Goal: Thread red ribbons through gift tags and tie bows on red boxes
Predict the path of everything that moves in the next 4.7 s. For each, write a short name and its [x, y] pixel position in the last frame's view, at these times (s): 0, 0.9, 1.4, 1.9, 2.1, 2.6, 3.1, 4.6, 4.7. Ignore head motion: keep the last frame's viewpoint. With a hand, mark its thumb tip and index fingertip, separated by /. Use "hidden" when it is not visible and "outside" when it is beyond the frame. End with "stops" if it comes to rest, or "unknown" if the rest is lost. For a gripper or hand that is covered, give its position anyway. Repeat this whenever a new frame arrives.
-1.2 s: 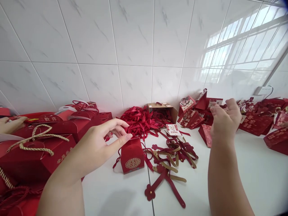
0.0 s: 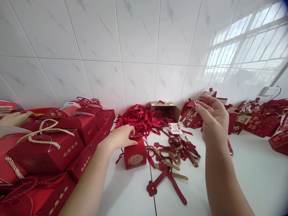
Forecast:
small red box with round gold emblem: [135, 154] [114, 144] [109, 143] stops
pile of red ribbons: [136, 119] [136, 119] [136, 120] [132, 119] [130, 119] [127, 121] [128, 120] [125, 120] [125, 120]
bunch of red and gold flower straps: [173, 157] [173, 157] [169, 157] [169, 156] [171, 155] [173, 153] [173, 155] [175, 149] [177, 145]
left hand: [135, 143]/[132, 139] [115, 125]/[111, 123] [157, 133]/[157, 125] unknown
right hand: [197, 105]/[200, 97] [182, 119]/[181, 116] [178, 136]/[181, 133] [178, 137]/[181, 133] [185, 132]/[184, 131] [157, 145]/[156, 141] [157, 147]/[155, 144] [158, 157]/[158, 140] [164, 152]/[167, 134]

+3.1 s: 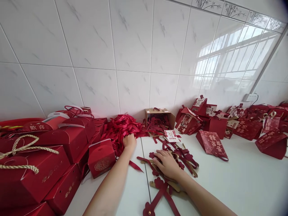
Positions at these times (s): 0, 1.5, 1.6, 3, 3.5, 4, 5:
bunch of red and gold flower straps: [172, 166] [174, 160] [176, 155] [157, 126] [156, 124] stops
left hand: [136, 138]/[133, 136] [131, 137]/[128, 136] stops
right hand: [155, 158]/[153, 155] [157, 170]/[156, 150] [163, 163]/[165, 143] [155, 122]/[155, 119] [161, 122]/[161, 119] [189, 164]/[194, 143] [179, 141]/[180, 139]

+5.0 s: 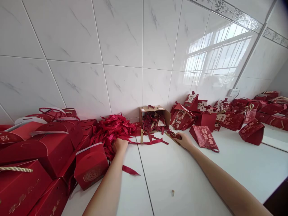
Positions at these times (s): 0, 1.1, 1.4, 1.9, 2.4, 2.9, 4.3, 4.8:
gold-backed strap: [142, 136] [142, 136] [142, 136] [147, 137] [147, 137] [150, 131] hidden hidden
dark red flower strap: hidden hidden hidden hidden [163, 146] [163, 146] [165, 143] [169, 165]
right hand: [174, 138]/[175, 136] [144, 121]/[146, 116] [145, 124]/[150, 121] [152, 135]/[153, 132] [152, 137]/[152, 135] [154, 128]/[155, 128] [163, 137]/[163, 136] [178, 149]/[175, 149]

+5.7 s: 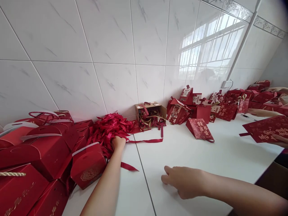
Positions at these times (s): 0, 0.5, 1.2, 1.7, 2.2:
pile of red ribbons: [111, 130] [111, 129] [112, 129] [115, 131] [115, 135]
small brass fastener: [167, 159] [162, 135] hidden hidden hidden
red satin ribbon: [146, 141] [146, 141] [145, 145] [143, 148] [151, 166]
right hand: [181, 197]/[165, 189] [164, 142]/[164, 141] [155, 142]/[154, 138] [154, 158]/[150, 148] [156, 171]/[153, 167]

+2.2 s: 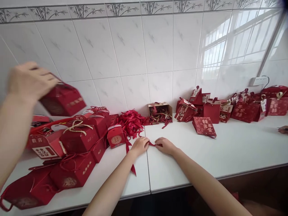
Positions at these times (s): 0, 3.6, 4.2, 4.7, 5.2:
red satin ribbon: [152, 144] [159, 127] [152, 140] stops
small red box with cord handle: hidden [134, 132] [134, 141] [138, 140] [138, 139]
left hand: [150, 143]/[150, 140] [130, 145]/[134, 144] [132, 138]/[135, 136] [140, 137]/[141, 135] [140, 133]/[145, 135]
right hand: [154, 147]/[153, 145] [151, 117]/[154, 123] [149, 129]/[149, 133] [148, 131]/[147, 135] [146, 133]/[149, 138]

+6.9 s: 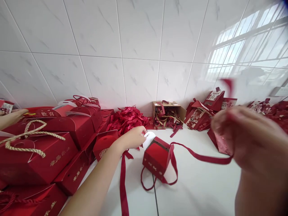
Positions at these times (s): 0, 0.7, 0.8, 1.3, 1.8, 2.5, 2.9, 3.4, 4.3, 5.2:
red satin ribbon: hidden [179, 154] [179, 154] [178, 154] [178, 155] [176, 154] [157, 141] [146, 139] [134, 130] [162, 134]
small red box with cord handle: [158, 158] [163, 160] [163, 161] [163, 162] [163, 161] [163, 161] [163, 160] [163, 160] [154, 161] [152, 171]
left hand: [144, 141]/[147, 138] [149, 147]/[150, 140] [149, 147]/[149, 141] [148, 147]/[150, 140] [149, 147]/[150, 140] [155, 142]/[153, 139] [139, 117]/[136, 118] [121, 107]/[120, 106] [121, 107]/[119, 100] [146, 122]/[141, 111]

